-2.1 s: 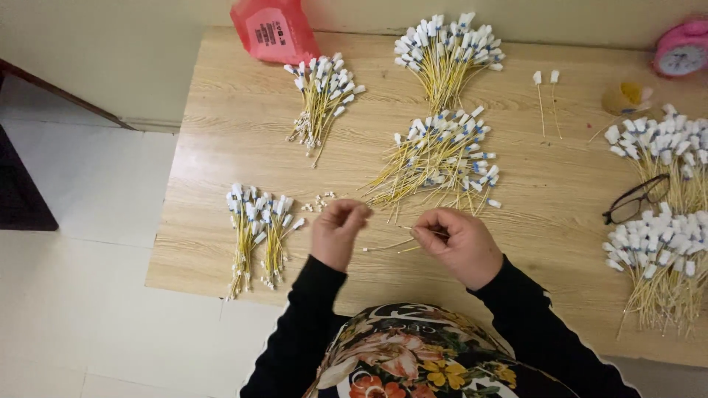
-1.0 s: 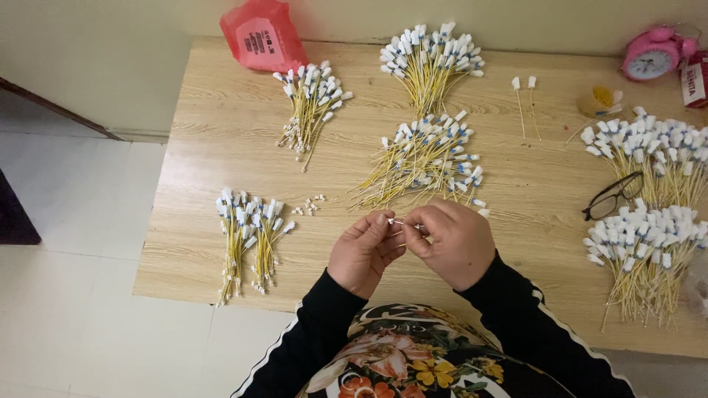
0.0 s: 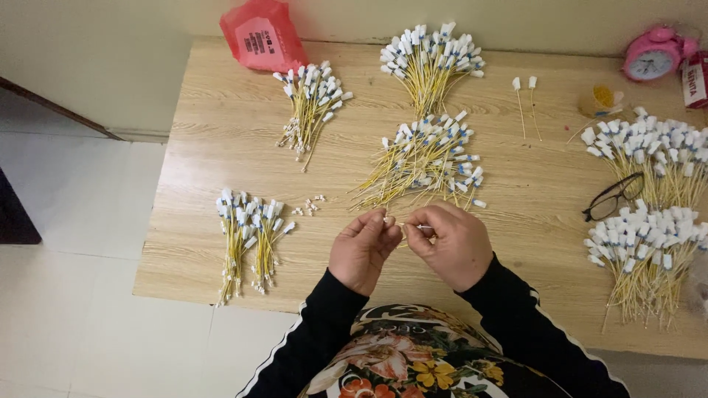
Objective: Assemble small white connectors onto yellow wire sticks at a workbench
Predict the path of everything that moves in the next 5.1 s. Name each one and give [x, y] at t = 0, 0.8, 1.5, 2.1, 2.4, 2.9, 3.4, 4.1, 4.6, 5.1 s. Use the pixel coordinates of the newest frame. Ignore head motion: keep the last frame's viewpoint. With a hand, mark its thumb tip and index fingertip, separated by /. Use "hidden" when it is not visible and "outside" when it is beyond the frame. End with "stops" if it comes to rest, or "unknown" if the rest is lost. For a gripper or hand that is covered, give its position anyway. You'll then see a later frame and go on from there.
yellow wire pair with white and blue plug: [424, 228] [424, 226] [424, 226] [422, 225] [422, 230] [423, 226] [423, 226] [407, 243] [399, 259] [395, 247]
small white connector: [386, 220] [392, 222] [396, 224] [392, 219] [390, 219] [393, 220] [396, 222] [384, 240] hidden hidden
left hand: [379, 216]/[383, 212] [384, 220]/[387, 211] [388, 221]/[390, 212] [383, 218]/[385, 208] [382, 217]/[383, 209] [383, 218]/[385, 210] [386, 220]/[387, 212] [380, 240]/[380, 233] [363, 248]/[360, 243] [367, 260]/[361, 255]
right hand: [406, 224]/[410, 227] [407, 223]/[411, 226] [405, 224]/[411, 229] [403, 221]/[398, 222] [400, 226]/[401, 226] [408, 222]/[412, 224] [408, 220]/[414, 227] [402, 247]/[404, 240] [466, 201]/[475, 204] [467, 193]/[475, 200]

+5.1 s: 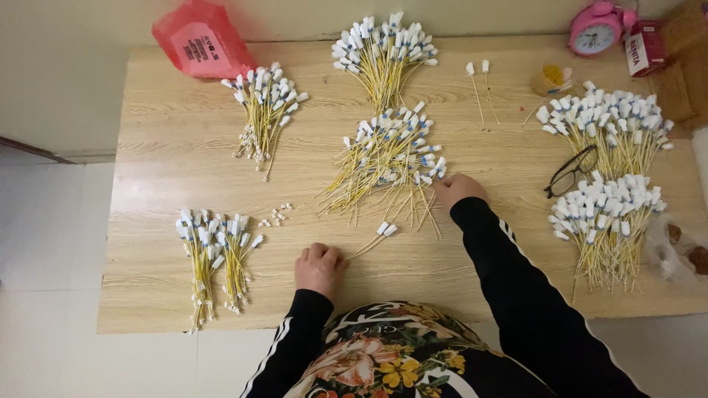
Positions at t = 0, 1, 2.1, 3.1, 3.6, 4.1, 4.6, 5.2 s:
yellow wire pair with white and blue plug: [427, 185] [385, 212] [364, 238] [385, 226] [377, 239] [375, 243] stops
left hand: [343, 262]/[336, 258] [382, 225]/[382, 220] [365, 241]/[364, 239] [260, 225]/[257, 223] [347, 231]/[344, 222] [351, 238]/[351, 228] stops
right hand: [433, 184]/[443, 189] [391, 196]/[396, 181] [374, 237]/[371, 239] [376, 227]/[377, 226] [369, 232]/[372, 229] [368, 235]/[371, 237] [367, 235]/[370, 241] [368, 237]/[373, 243]

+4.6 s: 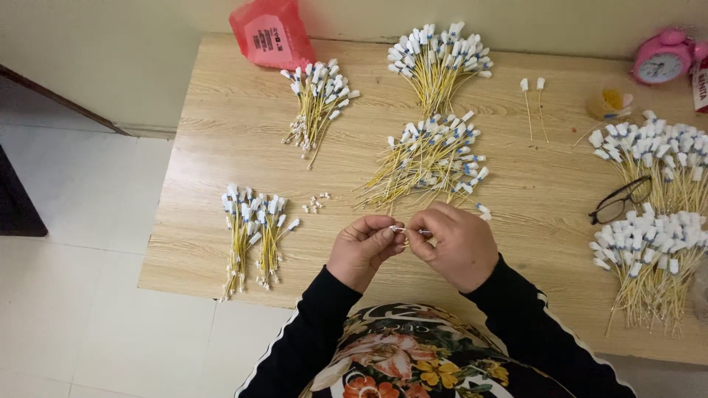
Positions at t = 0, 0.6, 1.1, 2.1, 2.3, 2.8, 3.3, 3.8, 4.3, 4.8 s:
yellow wire pair with white and blue plug: [423, 232] [423, 235] [425, 233] [440, 225] [442, 225] [401, 251] [395, 257] stops
yellow wire pair with white and blue plug: [465, 198] [465, 198] [465, 198] [465, 198] [465, 198] [465, 198] [466, 198] [456, 194] [446, 220] [407, 234]
left hand: [390, 233]/[391, 224] [393, 235]/[394, 224] [393, 232]/[394, 224] [393, 230]/[396, 223] [397, 233]/[399, 225] [370, 252]/[370, 246] [361, 247]/[354, 234] [434, 212]/[433, 185] [418, 231]/[423, 229] [398, 241]/[400, 237]
right hand: [411, 227]/[414, 232] [411, 229]/[415, 235] [403, 231]/[402, 229] [415, 229]/[416, 232] [415, 230]/[419, 234] [417, 244]/[418, 235] [477, 213]/[483, 209] [480, 202]/[481, 190] [468, 221]/[464, 205] [433, 227]/[425, 219]

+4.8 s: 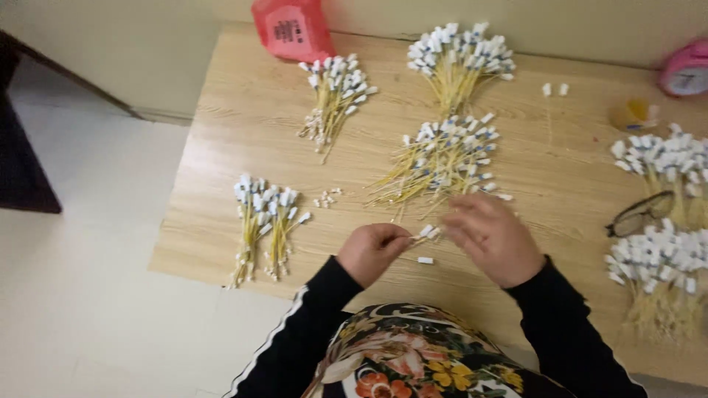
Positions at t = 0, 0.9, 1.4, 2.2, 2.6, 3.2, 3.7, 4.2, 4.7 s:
yellow wire pair with white and blue plug: [420, 235] [456, 232] [457, 233] [448, 231] [447, 229] [445, 229] [440, 234] [442, 232] [450, 223]
left hand: [410, 241]/[412, 238] [316, 203]/[315, 200] [320, 205]/[317, 201] [402, 217]/[412, 213] stops
right hand: [448, 229]/[440, 221] [430, 237]/[425, 235] [426, 230]/[425, 226] [426, 223]/[428, 227] [433, 220]/[433, 227] [432, 221]/[434, 229] [423, 225]/[426, 230] [424, 230]/[424, 229] [429, 224]/[433, 229]

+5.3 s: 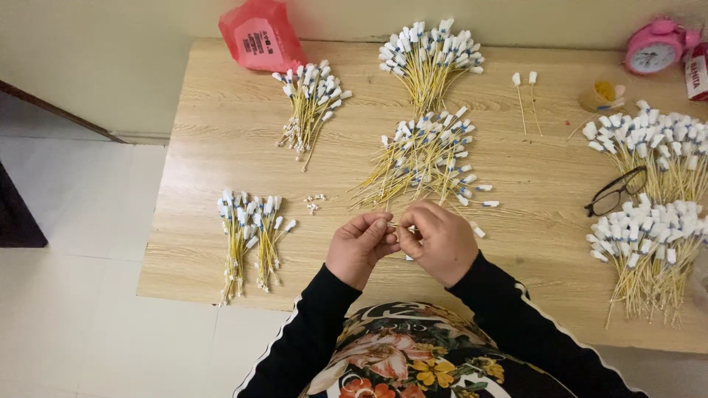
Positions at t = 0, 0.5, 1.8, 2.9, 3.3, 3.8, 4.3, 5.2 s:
yellow wire pair with white and blue plug: [434, 226] [447, 222] [385, 253] [385, 253] [385, 253] [385, 253] hidden hidden
yellow wire pair with white and blue plug: hidden hidden [436, 217] [434, 218] [435, 226] [420, 220] stops
small white connector: hidden hidden hidden hidden hidden [360, 210] [385, 218] [392, 222]
left hand: [382, 221]/[389, 216] [351, 241]/[355, 236] [394, 227]/[396, 224] [356, 219]/[343, 214] [314, 211]/[307, 212] [361, 212]/[355, 205] [378, 220]/[382, 212] [386, 222]/[389, 216]
right hand: [399, 224]/[405, 228] [420, 235]/[423, 229] [483, 197]/[476, 203] [421, 221]/[421, 222] [419, 230]/[418, 229] [403, 221]/[404, 221] stops

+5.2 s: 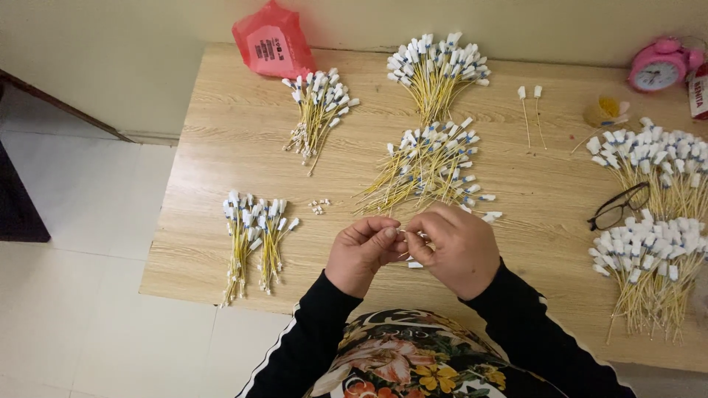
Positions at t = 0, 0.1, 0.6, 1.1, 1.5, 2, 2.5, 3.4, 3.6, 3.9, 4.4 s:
yellow wire pair with white and blue plug: [425, 233] [424, 234] [421, 231] [437, 226] [440, 226] [420, 237] [382, 260] [380, 262] stops
yellow wire pair with white and blue plug: [470, 211] [470, 211] [470, 211] [470, 211] [470, 211] [470, 211] [470, 211] [463, 212] [445, 227] [442, 217] [417, 233]
small white connector: [398, 230] [398, 230] [388, 224] [394, 226] [397, 230] [398, 233] [353, 261] hidden hidden hidden hidden
left hand: [393, 230]/[396, 224] [394, 231]/[397, 225] [383, 225]/[387, 219] [388, 227]/[392, 221] [392, 231]/[395, 225] [393, 236]/[395, 231] [348, 255]/[349, 251] [426, 224]/[426, 202] [451, 232]/[454, 221] [400, 229]/[403, 229] [404, 238]/[403, 238]
right hand: [412, 225]/[413, 232] [408, 227]/[409, 232] [402, 238]/[404, 238] [413, 227]/[418, 232] [415, 227]/[420, 233] [405, 232]/[410, 236] [487, 223]/[490, 210] [486, 207]/[479, 201] [457, 228]/[449, 220] [491, 208]/[482, 203] [414, 235]/[411, 233]

